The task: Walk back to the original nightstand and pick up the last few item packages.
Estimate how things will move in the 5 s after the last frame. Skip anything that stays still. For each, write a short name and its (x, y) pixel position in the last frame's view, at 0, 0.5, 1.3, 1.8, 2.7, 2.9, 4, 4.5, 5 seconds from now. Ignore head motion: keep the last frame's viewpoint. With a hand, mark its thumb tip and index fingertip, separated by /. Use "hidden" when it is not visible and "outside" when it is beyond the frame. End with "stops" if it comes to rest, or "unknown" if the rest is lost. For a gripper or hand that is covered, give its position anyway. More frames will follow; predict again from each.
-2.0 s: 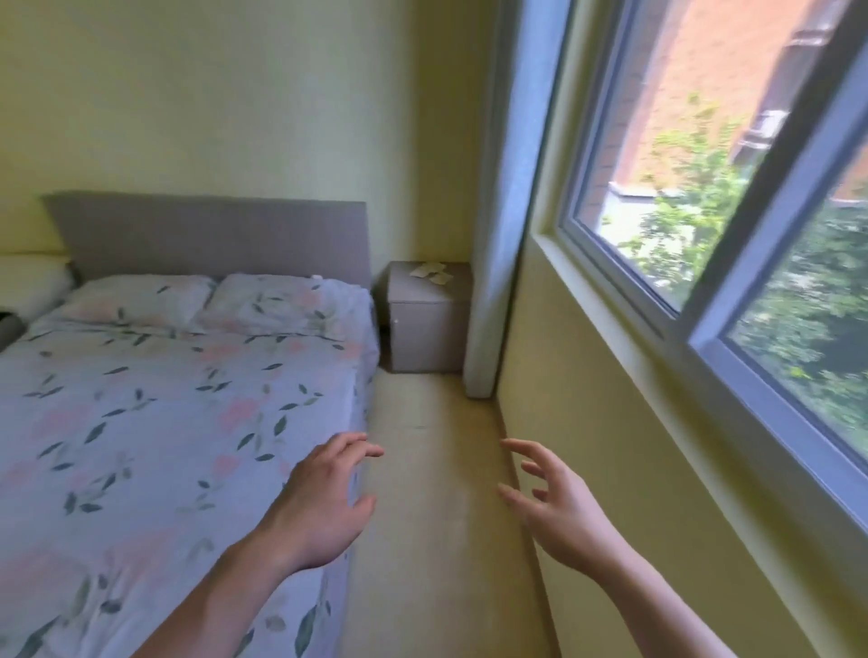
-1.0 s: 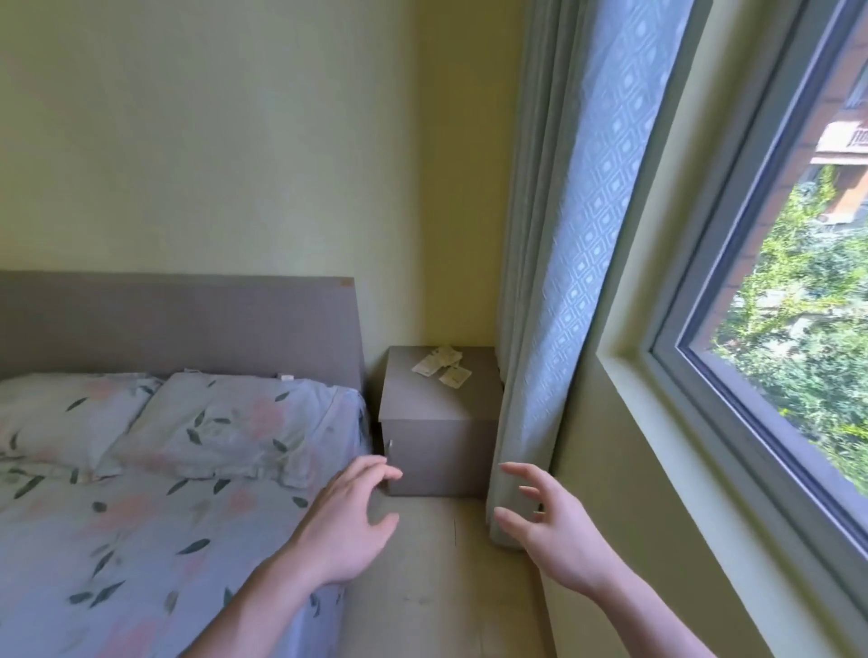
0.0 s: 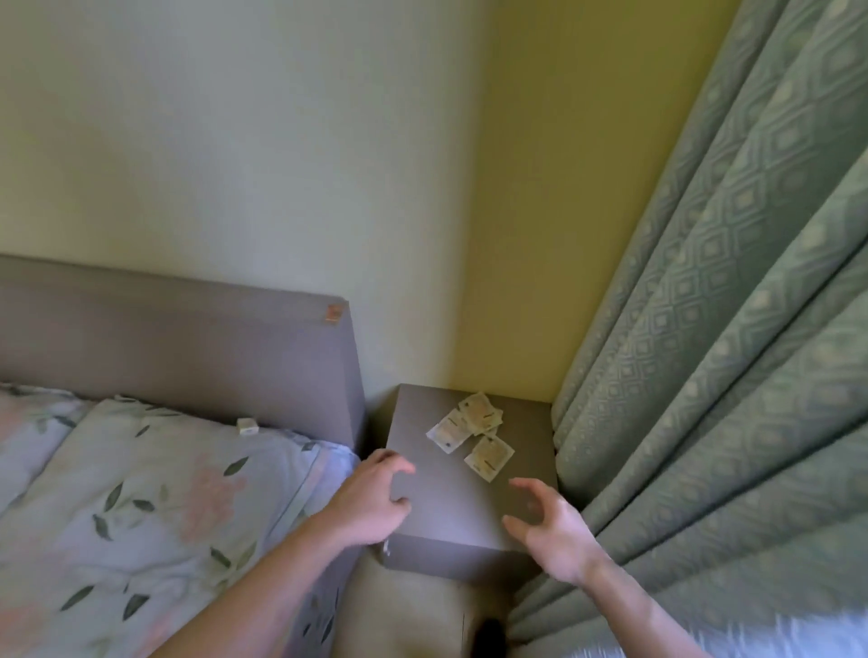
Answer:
bunch of small white and yellow packets: (452, 430) (452, 430) (451, 425) (483, 407) (432, 429) (430, 434) (403, 540) outside hidden
bunch of small white and yellow packets: (490, 457) (490, 457) (483, 455) (497, 468) (478, 415) (479, 424) (492, 526) outside outside
left hand: (405, 501)/(413, 471) (447, 433)/(441, 421) (451, 433)/(443, 429) (483, 405)/(475, 403) (427, 431)/(420, 423) (429, 438)/(425, 433) (385, 547)/(395, 525) outside unknown
right hand: (503, 517)/(507, 481) (510, 437)/(516, 423) (483, 452)/(501, 449) (495, 466)/(508, 460) (474, 413)/(487, 393) (474, 428)/(488, 416) (485, 520)/(487, 515) outside outside

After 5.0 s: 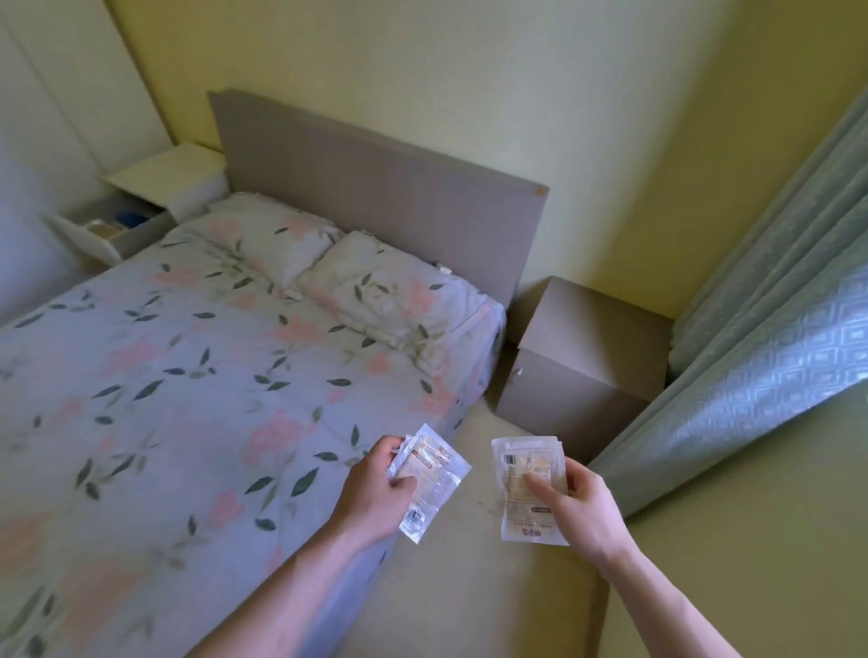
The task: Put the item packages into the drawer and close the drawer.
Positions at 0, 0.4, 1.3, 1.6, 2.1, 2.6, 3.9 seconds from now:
bunch of small white and yellow packets: (427, 480) outside hidden hidden hidden hidden outside
bunch of small white and yellow packets: (532, 490) outside hidden hidden hidden hidden outside
left hand: (405, 483)/(415, 458) outside unknown
right hand: (532, 475)/(530, 471) (363, 648)/(361, 637) unknown

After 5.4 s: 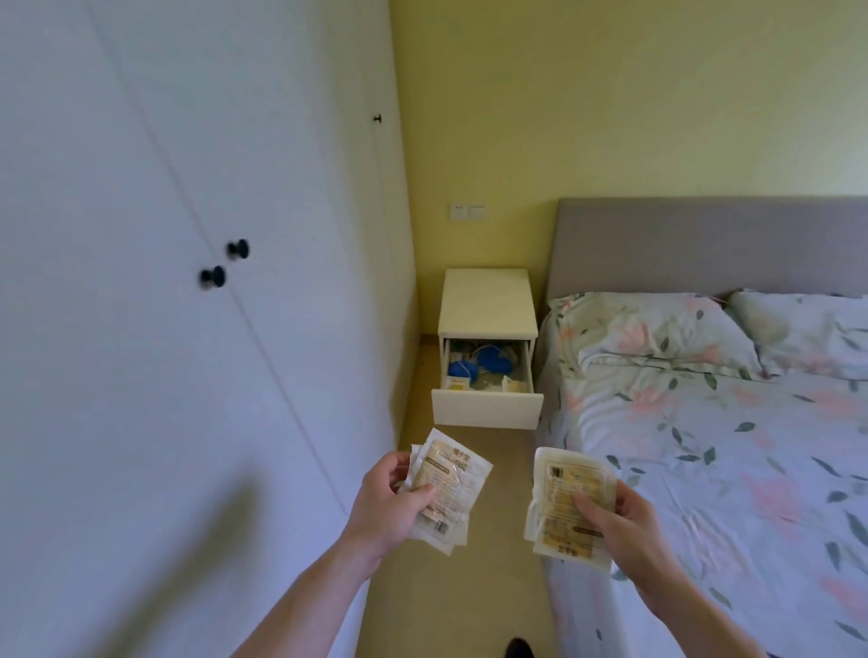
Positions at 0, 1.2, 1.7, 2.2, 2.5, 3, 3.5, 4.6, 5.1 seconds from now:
bunch of small white and yellow packets: (446, 490) (455, 329) (458, 360) (463, 372) (463, 377) (463, 373) (465, 378) (462, 367) (462, 367)
bunch of small white and yellow packets: (571, 507) (533, 328) (518, 351) (511, 377) stops
left hand: (432, 483)/(429, 463) (448, 323)/(447, 321) (451, 357)/(453, 355) (457, 371)/(454, 370) (458, 374)/(455, 375) (456, 371)/(452, 372) (459, 375)/(454, 382) (459, 378)/(444, 368) (454, 379)/(433, 388)
right hand: (578, 499)/(573, 492) (535, 321)/(543, 320) (524, 347)/(524, 347) (522, 377)/(519, 369) (523, 381)/(516, 373) (517, 386)/(510, 380) (514, 385)/(509, 380) (513, 384)/(528, 375) (519, 379)/(543, 385)

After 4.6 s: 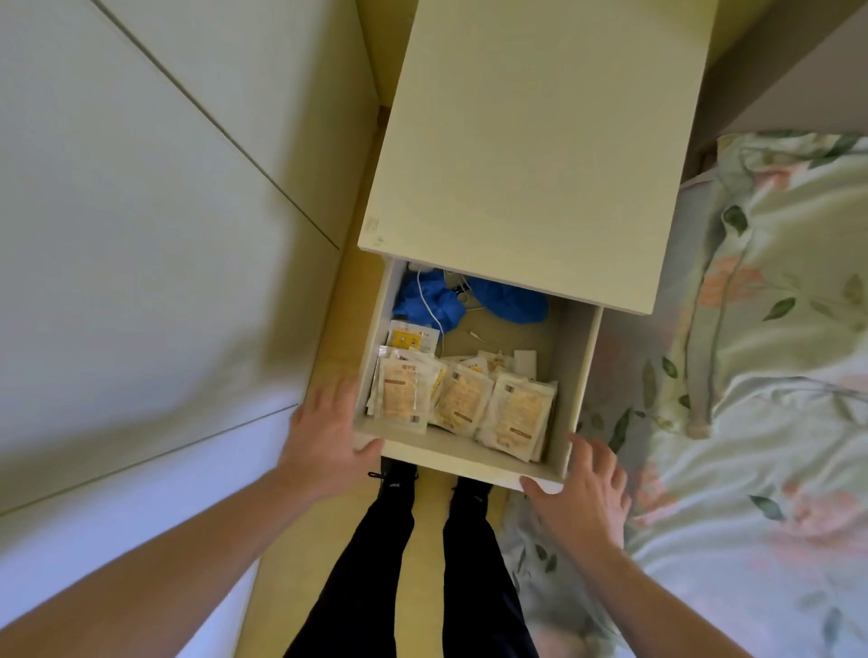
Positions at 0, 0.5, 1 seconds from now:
white nightstand drawer: (473, 376) (476, 372) (483, 311)
left hand: (385, 437)/(358, 376) (380, 412)/(333, 398) (410, 317)/(349, 282)
right hand: (522, 477)/(571, 436) (545, 443)/(597, 443) (581, 344)/(644, 332)

